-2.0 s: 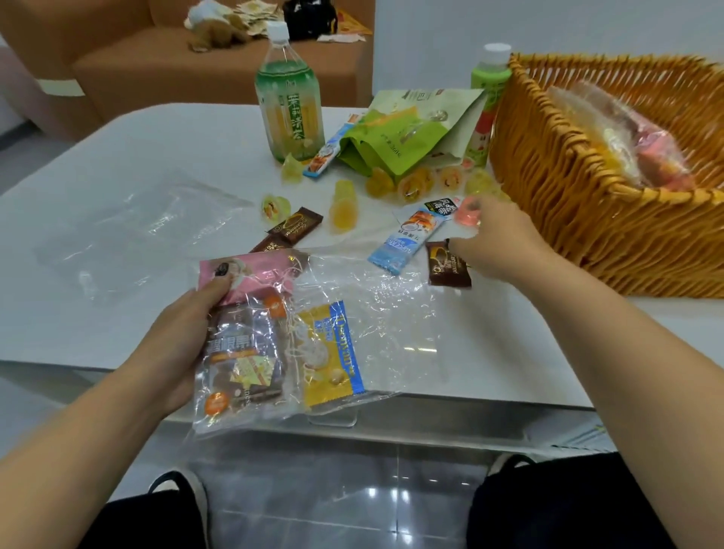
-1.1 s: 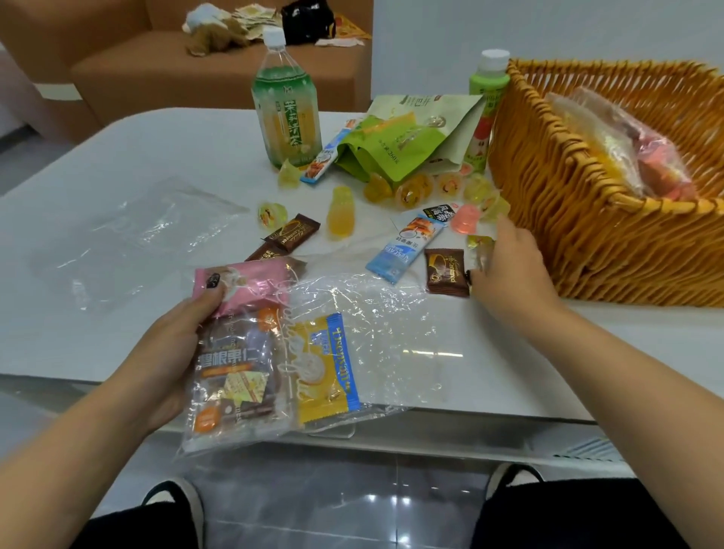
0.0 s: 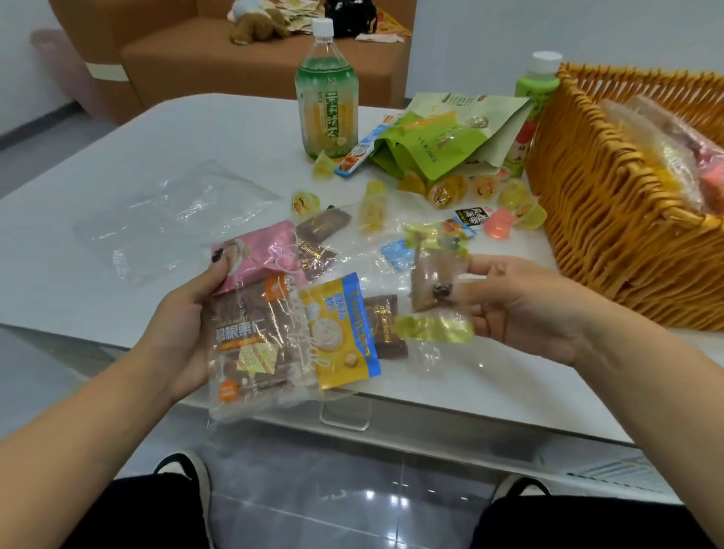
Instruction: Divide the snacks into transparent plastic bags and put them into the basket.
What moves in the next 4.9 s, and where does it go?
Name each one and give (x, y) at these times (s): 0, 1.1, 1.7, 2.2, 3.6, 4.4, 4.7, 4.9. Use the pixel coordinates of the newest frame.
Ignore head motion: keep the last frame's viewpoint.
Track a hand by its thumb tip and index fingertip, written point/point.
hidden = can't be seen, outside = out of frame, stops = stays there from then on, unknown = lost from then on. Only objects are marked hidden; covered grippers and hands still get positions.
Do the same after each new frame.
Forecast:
clear plastic bag with snacks: (311, 323) (313, 342) (325, 333) (325, 330) (317, 337) (333, 339) stops
yellow and blue snack packet: (342, 331) (348, 373) (337, 371) stops
brown snack in gold-edged wrapper: (436, 283) (347, 314) (343, 307) stops
white packet with black label: (472, 217) (472, 217) (472, 217) (470, 219) (503, 241) (634, 388) (555, 377) (507, 324)
pink jelly cup: (499, 224) (499, 224) (499, 224) (506, 227) (471, 256) stops
left hand: (235, 257)/(269, 266) (294, 280)/(257, 218) (336, 317)/(343, 255) (333, 314)/(346, 258) (325, 424)/(320, 273) (336, 410)/(334, 285) (344, 405)/(337, 282) (344, 406)/(338, 282)
right hand: (449, 301)/(419, 280) (345, 297)/(360, 321) (421, 263)/(428, 229) (429, 251)/(457, 222) (507, 233)/(516, 232) (574, 342)/(637, 379) (517, 313)/(547, 311) (479, 271)/(503, 266)

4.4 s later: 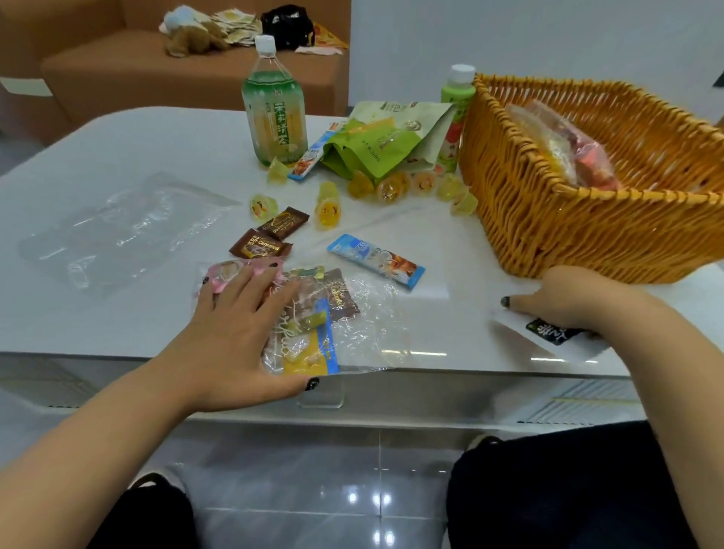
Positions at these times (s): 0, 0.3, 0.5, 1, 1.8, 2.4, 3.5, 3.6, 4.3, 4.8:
clear plastic bag with snacks: (303, 319) (306, 317) (302, 316) (295, 319) (299, 318) (290, 324) (288, 329) (288, 330) (289, 321) (276, 294)
yellow and blue snack packet: (310, 345) (310, 345) (310, 345) (310, 345) (310, 345) (310, 345) (310, 345) (310, 345) (310, 345) (282, 289)
white packet with black label: (551, 331) (494, 333) (453, 295) (414, 259) (361, 311) (391, 337) (311, 331) (312, 333) (298, 332) (291, 322)
left hand: (312, 378)/(299, 273) (318, 372)/(302, 270) (319, 373)/(302, 270) (309, 377)/(288, 263) (312, 390)/(289, 261) (305, 399)/(289, 268) (307, 401)/(295, 285) (307, 400)/(294, 286) (314, 382)/(303, 291) (273, 326)/(273, 263)
right hand: (504, 300)/(551, 322) (459, 283)/(483, 279) (425, 251)/(444, 247) (404, 209)/(415, 204) (384, 297)/(371, 292) (390, 314)/(379, 322) (351, 336)/(328, 317) (343, 348)/(336, 333) (326, 320)/(347, 325) (348, 286)/(355, 278)

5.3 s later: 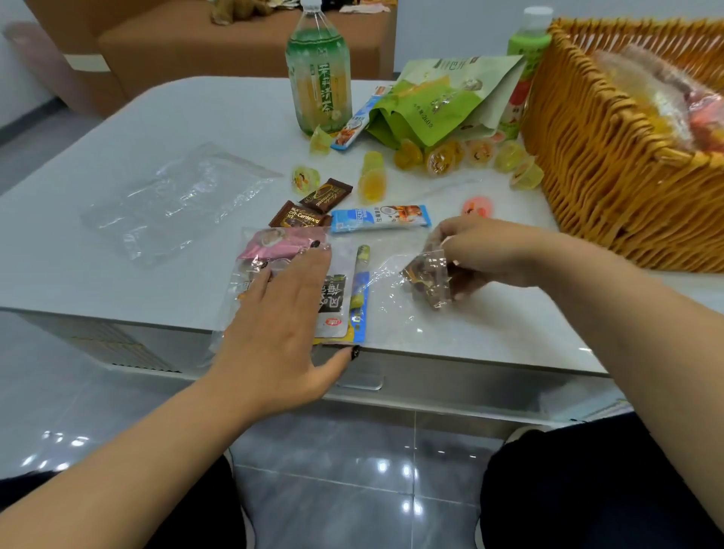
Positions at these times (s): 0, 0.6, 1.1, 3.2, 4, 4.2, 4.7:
clear plastic bag with snacks: (334, 289) (333, 288) (312, 287) (369, 278) (343, 272) (350, 284) (350, 284)
dark brown candy packet: (428, 277) (401, 263) (346, 297) (358, 302) stops
dark brown candy packet: (299, 216) (299, 216) (299, 216) (304, 217) (254, 243) (246, 186) (409, 204)
left hand: (349, 348)/(323, 257) (356, 337)/(329, 251) (359, 344)/(294, 221) (299, 221)/(308, 199) (255, 252)/(240, 249) (235, 185)/(220, 182) (405, 220)/(392, 208)
right hand: (423, 270)/(422, 265) (410, 253)/(397, 243) (373, 287)/(360, 280) (398, 269)/(413, 251) (400, 272)/(389, 247) (452, 237)/(444, 236) (437, 206)/(423, 199)

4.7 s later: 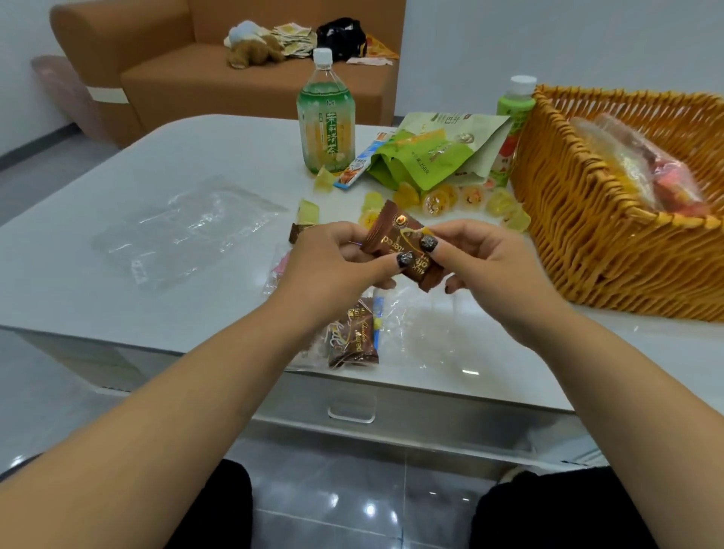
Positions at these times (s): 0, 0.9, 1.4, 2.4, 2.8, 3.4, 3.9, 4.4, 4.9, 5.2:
clear plastic bag with snacks: (353, 328) (349, 308) (345, 304) (334, 309) (345, 312) (347, 322) (347, 322) (342, 308) stops
dark brown candy packet: (405, 245) (389, 290) (378, 283) (356, 276) (359, 269) stops
dark brown candy packet: (296, 233) (296, 233) (296, 233) (296, 233) (329, 228) (347, 228) (440, 278) (512, 294) (358, 303) (331, 303)
left hand: (401, 260)/(389, 249) (347, 309)/(328, 255) (361, 307)/(352, 256) (306, 243)/(310, 237) (309, 228)/(326, 217) (333, 234)/(325, 222) (415, 264)/(405, 261) (329, 266)/(339, 265) (327, 326)/(314, 261) (340, 382)/(327, 276)
right hand: (430, 249)/(418, 242) (392, 323)/(383, 318) (371, 301)/(382, 315) (369, 276)/(381, 304) (435, 287)/(441, 310) (472, 266)/(474, 286) (422, 276)/(418, 273) (520, 285)/(509, 288) (372, 296)/(377, 305) (354, 292)/(366, 296)

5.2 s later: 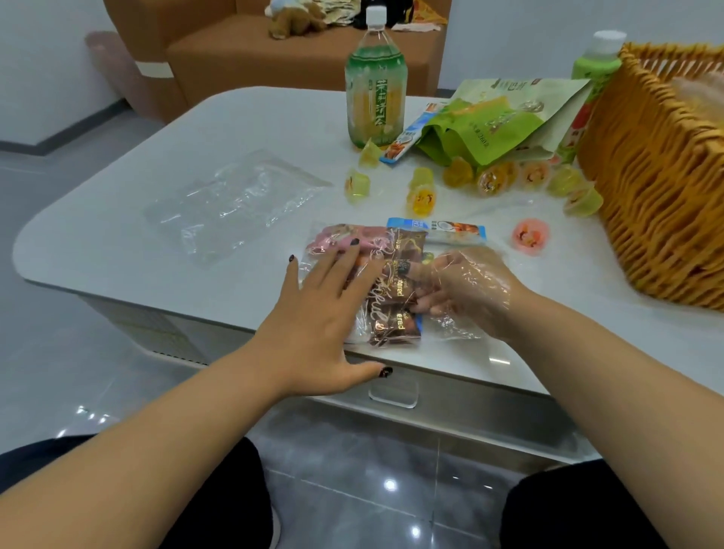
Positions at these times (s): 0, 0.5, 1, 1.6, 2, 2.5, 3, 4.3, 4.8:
clear plastic bag with snacks: (382, 285) (387, 299) (416, 243) (440, 283) (435, 303) (435, 315) (430, 324) (454, 329) (647, 260)
yellow and blue snack packet: hidden hidden hidden (418, 252) (412, 270) (413, 280) (409, 286) (478, 309) outside
brown snack in gold-edged wrapper: hidden hidden hidden (496, 244) (492, 261) (502, 273) (486, 276) (564, 379) outside
white packet with black label: hidden hidden hidden hidden (406, 312) (408, 324) (404, 323) (439, 341) (660, 253)
dark brown candy packet: (394, 325) (409, 342) hidden hidden hidden hidden hidden hidden hidden
dark brown candy packet: (406, 245) (418, 259) hidden hidden hidden hidden hidden hidden hidden
dark brown candy packet: (394, 283) (409, 295) hidden hidden hidden hidden hidden hidden hidden
left hand: (389, 366)/(378, 255) (402, 377)/(405, 293) (386, 272)/(415, 210) (372, 232)/(406, 221) (359, 238)/(389, 220) (342, 257)/(339, 254) (352, 219)/(341, 255) (475, 267)/(463, 222) (717, 149)/(622, 186)
right hand: (407, 273)/(419, 278) (506, 297)/(514, 316) (537, 242)/(521, 250) (492, 222)/(477, 217) (490, 221)/(472, 227) (521, 244)/(500, 236) (530, 277)/(527, 285) (499, 361)/(478, 315) outside

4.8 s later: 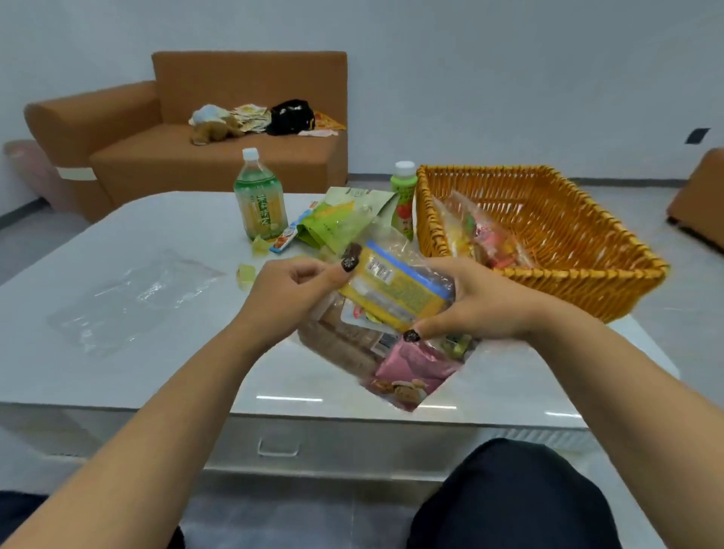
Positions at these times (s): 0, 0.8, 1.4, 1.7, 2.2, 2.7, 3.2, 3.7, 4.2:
clear plastic bag with snacks: (390, 317) (549, 224) (517, 231) (522, 243) (503, 241) (505, 226) (513, 228) stops
empty clear plastic bag: (134, 300) (134, 300) (134, 300) (134, 300) (134, 300) (134, 300) (134, 300) (134, 300) (157, 309)
yellow and blue snack packet: (394, 288) (548, 209) hidden hidden hidden hidden hidden hidden hidden
left hand: (359, 266)/(350, 280) (476, 248)/(443, 216) (475, 248)/(443, 216) (476, 249)/(444, 216) (481, 247)/(447, 217) (479, 253)/(447, 220) (356, 306)/(344, 279) (163, 344)/(132, 307) (156, 365)/(156, 342)
right hand: (413, 330)/(393, 292) (561, 242)/(566, 225) (523, 257)/(537, 251) (511, 225)/(529, 239) (494, 232)/(502, 257) (491, 216)/(502, 226) (398, 303)/(397, 273) (290, 353)/(290, 327) (276, 375)/(275, 352)

